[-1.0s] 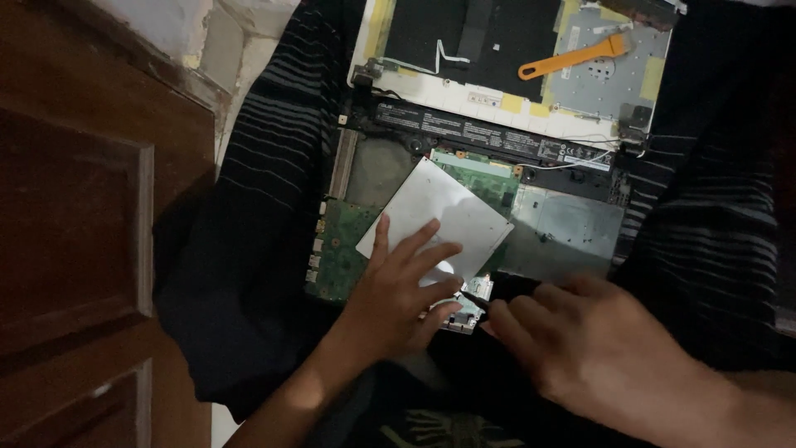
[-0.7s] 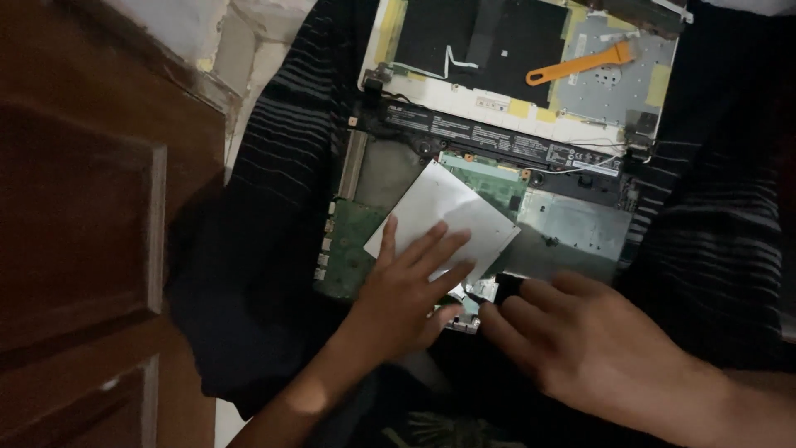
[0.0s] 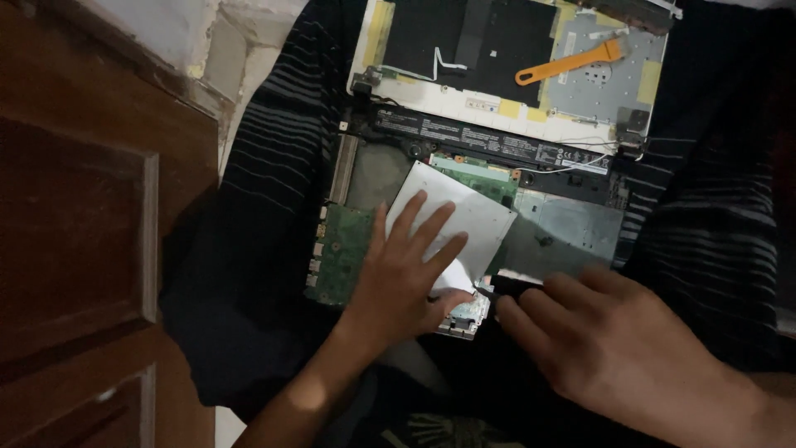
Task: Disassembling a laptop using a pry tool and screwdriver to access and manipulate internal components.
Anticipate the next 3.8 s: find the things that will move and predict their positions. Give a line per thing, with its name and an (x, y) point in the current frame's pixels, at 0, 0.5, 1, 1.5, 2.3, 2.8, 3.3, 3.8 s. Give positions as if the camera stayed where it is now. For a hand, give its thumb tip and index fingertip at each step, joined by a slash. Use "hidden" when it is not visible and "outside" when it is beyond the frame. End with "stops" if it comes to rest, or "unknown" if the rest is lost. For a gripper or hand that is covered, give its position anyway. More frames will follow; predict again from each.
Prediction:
square silver metal plate: (445, 225) (448, 223) (439, 218) (446, 216) (448, 213) stops
small dark screwdriver: (490, 295) (506, 277) (503, 252) (508, 253) (518, 254) hidden hidden hidden
left hand: (475, 299)/(464, 240) (481, 290)/(482, 232) (484, 263)/(479, 223) (498, 274)/(503, 228) (521, 263)/(518, 256) (518, 267)/(499, 259) (514, 263)/(531, 239) (517, 264)/(532, 253)
right hand: (522, 326)/(513, 317) (540, 298)/(533, 290) (550, 284)/(515, 257) (544, 284)/(503, 250) (523, 273)/(565, 281) (505, 281)/(523, 264) (535, 284)/(504, 264) (513, 289)/(521, 266)

